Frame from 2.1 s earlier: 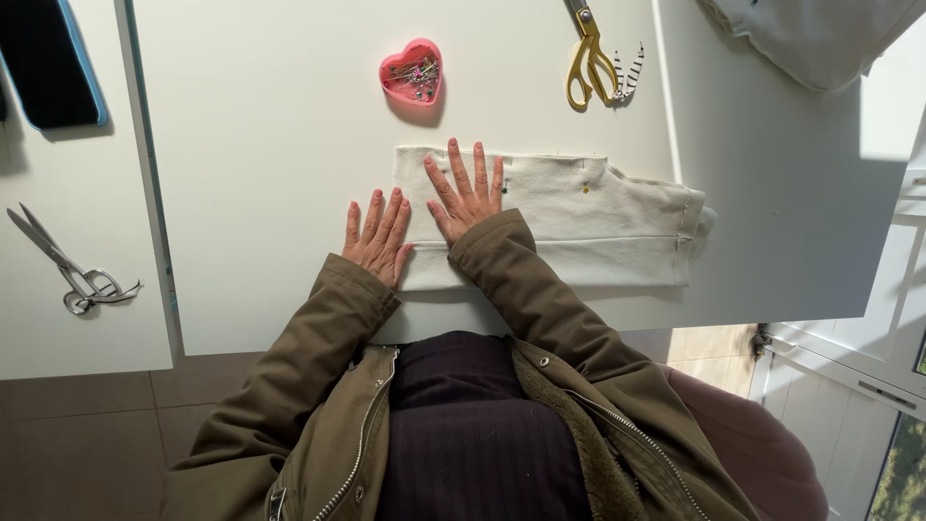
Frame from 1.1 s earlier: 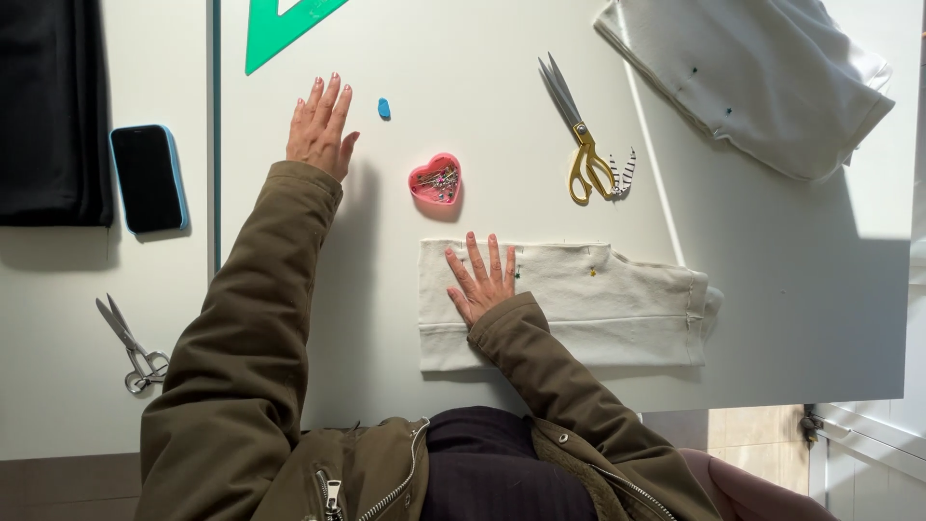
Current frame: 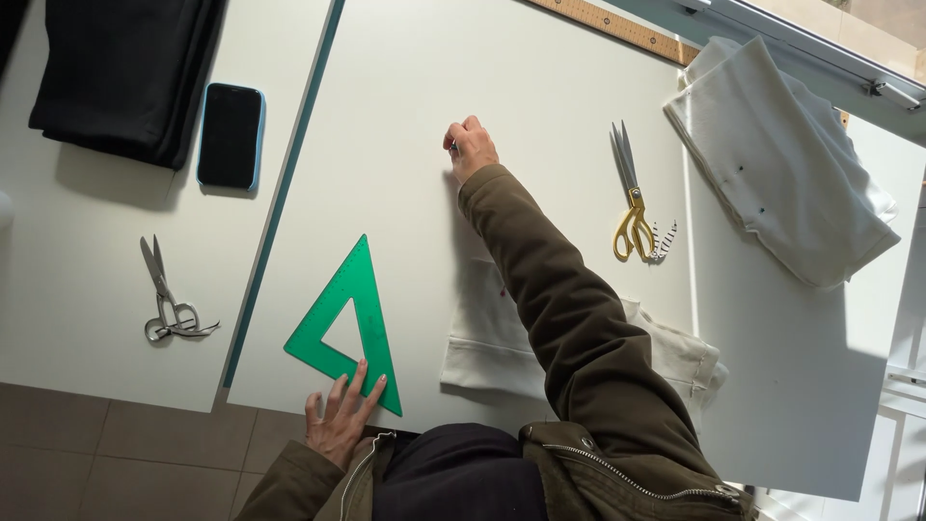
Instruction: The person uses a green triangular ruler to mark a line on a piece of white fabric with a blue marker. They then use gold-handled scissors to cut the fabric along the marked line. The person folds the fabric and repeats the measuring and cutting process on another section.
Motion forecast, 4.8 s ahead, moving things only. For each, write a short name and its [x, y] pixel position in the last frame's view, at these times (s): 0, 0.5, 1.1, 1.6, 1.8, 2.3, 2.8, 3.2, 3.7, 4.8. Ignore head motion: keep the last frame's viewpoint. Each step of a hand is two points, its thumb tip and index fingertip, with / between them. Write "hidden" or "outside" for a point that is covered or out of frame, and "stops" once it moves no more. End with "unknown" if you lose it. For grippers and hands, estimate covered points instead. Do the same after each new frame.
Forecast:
green triangular ruler: [347, 330] [352, 400] [515, 371] [493, 363] [485, 359] [478, 351] [476, 351] [474, 346] [475, 348] [479, 358]
blue tailor's chalk: [454, 148] [552, 340] hidden hidden hidden hidden hidden hidden hidden hidden
left hand: [377, 440]/[384, 378] [380, 421]/[405, 417] [529, 423]/[549, 398] [521, 427]/[523, 395] [514, 426]/[516, 392] [503, 415]/[508, 387] [498, 409]/[503, 383] [488, 402]/[501, 378] [479, 402]/[500, 378] [505, 414]/[502, 397]
right hand: [455, 148]/[448, 146] [532, 321]/[523, 325] [578, 408]/[563, 396] [546, 407]/[532, 388] [541, 402]/[530, 393] [535, 391]/[544, 394] [529, 389]/[541, 389] [527, 394]/[540, 384] [526, 395]/[541, 386] [445, 364]/[441, 362]

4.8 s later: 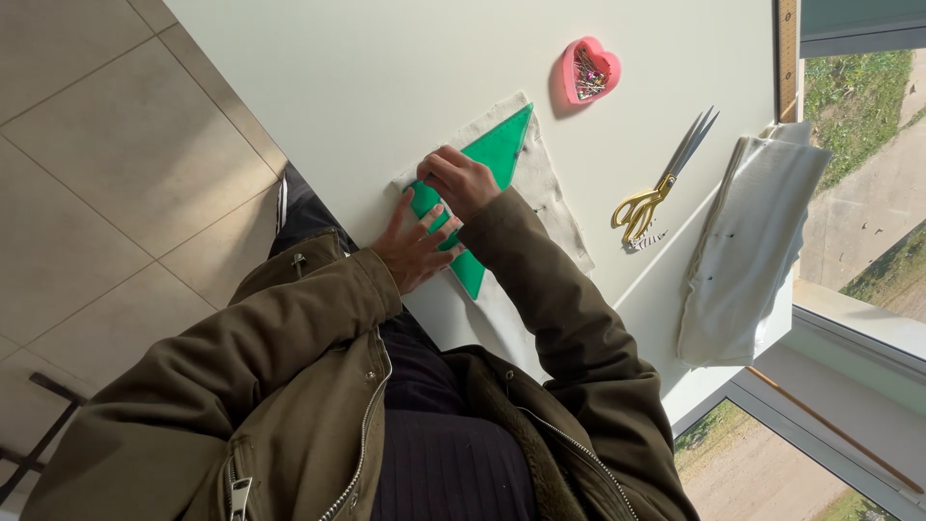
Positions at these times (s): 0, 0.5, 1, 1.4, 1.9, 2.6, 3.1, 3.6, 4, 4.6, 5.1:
green triangular ruler: [475, 194] [476, 202] [466, 202] [467, 207] [461, 211] [463, 208] [452, 207] [442, 207] [357, 98] [396, 51] [396, 51]
blue tailor's chalk: hidden hidden hidden hidden hidden hidden hidden [593, 164] [625, 184] [625, 184] hidden
gold-handled scissors: [664, 187] [664, 187] [664, 187] [664, 187] [664, 187] [664, 187] [664, 187] [664, 187] [695, 184] [687, 308] [447, 395]
left hand: [450, 264]/[458, 247] [447, 269]/[457, 249] [437, 270]/[457, 249] [439, 276]/[462, 253] [435, 275]/[457, 251] [436, 273]/[451, 252] [432, 277]/[455, 252] [424, 255]/[454, 267] [350, 150]/[389, 160] [454, 261]/[445, 250] [452, 253]/[438, 254]
right hand: [428, 178]/[428, 173] [424, 193]/[414, 189] [450, 180]/[440, 169] [469, 164]/[469, 166] [520, 126]/[517, 126] [412, 204]/[406, 197] [449, 180]/[440, 170] [603, 168]/[614, 159] [639, 218]/[669, 210] [609, 297]/[601, 299] [403, 392]/[392, 384]

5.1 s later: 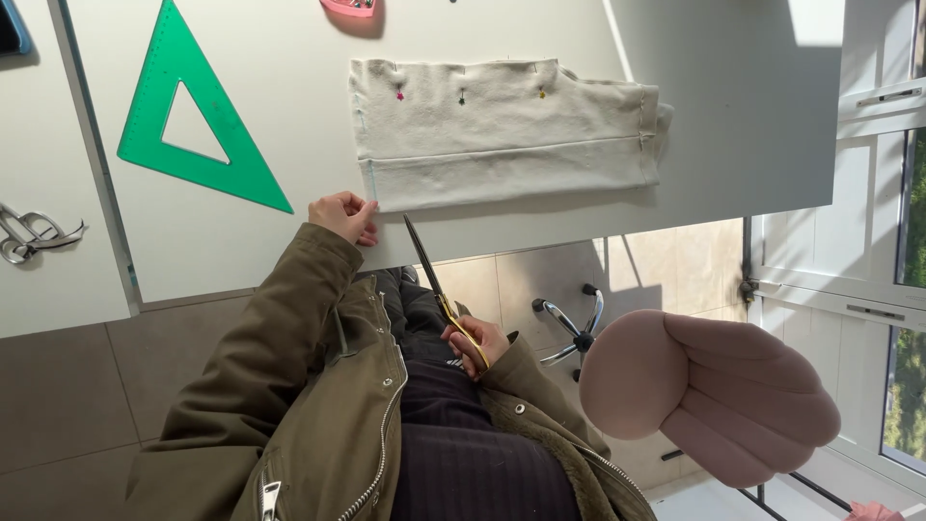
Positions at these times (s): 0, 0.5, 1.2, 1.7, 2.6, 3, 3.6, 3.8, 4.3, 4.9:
gold-handled scissors: [444, 304] [408, 279] [402, 223] [405, 218] [405, 173] [403, 177] [400, 152] [400, 158] [399, 130] [397, 109]
left hand: [375, 202]/[371, 213] [372, 197]/[369, 210] [389, 201]/[387, 209] [390, 199]/[388, 207] [386, 204]/[387, 210] [384, 152]/[380, 160] stops
right hand: [452, 333]/[446, 336] [411, 291]/[398, 304] [395, 268]/[394, 278] [392, 263]/[403, 280] [396, 220]/[394, 239] [391, 229]/[396, 247] [388, 207]/[392, 226] [387, 212]/[396, 233] [389, 185]/[395, 212] [387, 165]/[385, 196]

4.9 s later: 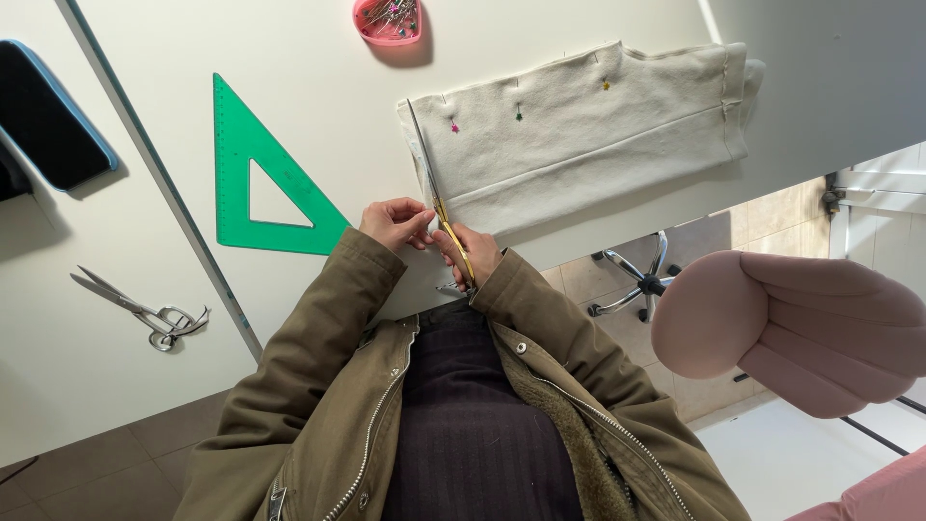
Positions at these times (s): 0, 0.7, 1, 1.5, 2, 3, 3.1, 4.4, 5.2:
gold-handled scissors: [440, 208] [435, 192] [435, 194] [432, 179] [428, 163] [667, 122] [655, 123] [644, 123] [644, 123]
left hand: [429, 213]/[431, 217] [430, 219]/[434, 221] [430, 221]/[435, 222] [434, 222]/[435, 224] [435, 222]/[436, 226] [511, 204]/[508, 149] [500, 199]/[496, 144] [394, 233]/[410, 188] [449, 180]/[442, 150]
right hand: [438, 231]/[442, 254] [433, 217]/[438, 240] [433, 217]/[438, 239] [428, 200]/[441, 228] [421, 182]/[437, 211] [622, 144]/[654, 155] [616, 143]/[649, 154] [534, 197]/[549, 161] [522, 209]/[525, 209]

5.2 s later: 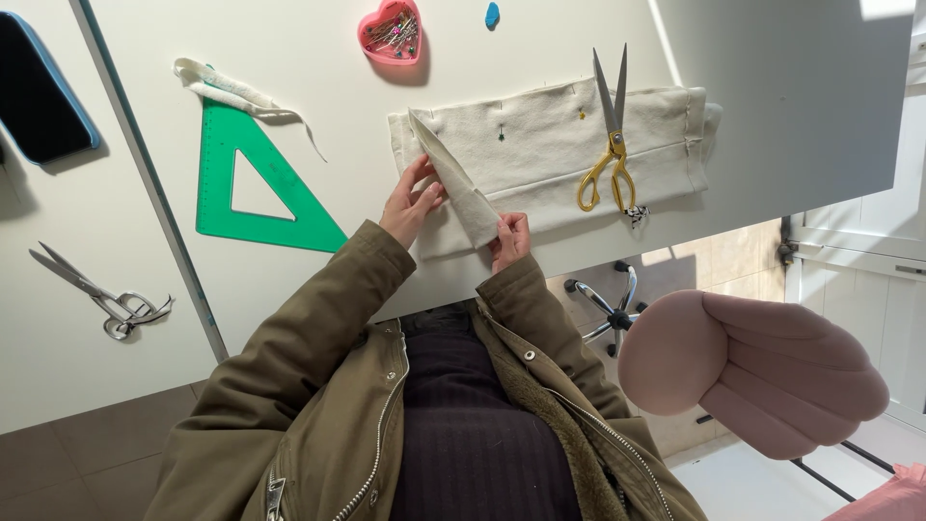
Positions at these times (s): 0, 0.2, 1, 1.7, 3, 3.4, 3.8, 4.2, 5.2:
gold-handled scissors: [615, 145] [615, 145] [615, 145] [615, 145] [622, 148] [631, 171] [491, 336] [468, 332] [449, 270]
left hand: [433, 185]/[428, 157] [425, 156]/[423, 134] [397, 134]/[406, 136] [391, 115]/[404, 127] [438, 245]/[432, 239] [409, 257]/[402, 237] [429, 249]/[428, 248] [432, 254]/[431, 257] [434, 255]/[435, 256]
right hand: [501, 221]/[503, 221] [500, 223]/[501, 224] [470, 157]/[483, 112] [431, 165]/[436, 116] [590, 192]/[629, 160] [599, 204]/[634, 185] [485, 360]/[482, 349] [464, 355]/[461, 364] [445, 291]/[446, 310]

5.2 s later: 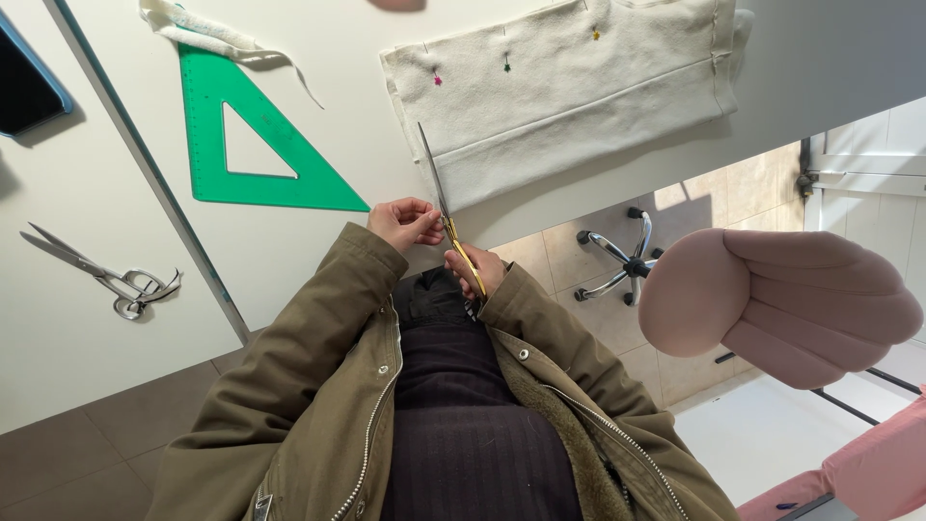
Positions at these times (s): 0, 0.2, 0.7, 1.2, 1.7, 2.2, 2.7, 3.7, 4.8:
gold-handled scissors: [450, 229] [448, 223] [447, 205] [441, 185] [437, 184] [427, 171] [417, 149] [408, 120] [421, 133]
white fabric strip: hidden hidden hidden hidden hidden hidden [427, 183] [434, 188] [287, 84]
left hand: [434, 212]/[436, 214] [434, 214]/[436, 215] [435, 218]/[437, 221] [436, 224]/[438, 227] [440, 230]/[440, 232] [441, 235]/[440, 237] [444, 241]/[441, 246] [449, 249]/[445, 252] [247, 47]/[233, 45]
right hand: [448, 251]/[451, 271] [449, 247]/[452, 268] [450, 230]/[450, 250] [450, 207]/[449, 234] [441, 205]/[451, 234] [433, 192]/[444, 223] [428, 174]/[443, 207] [414, 146]/[436, 181] [446, 161]/[439, 198]

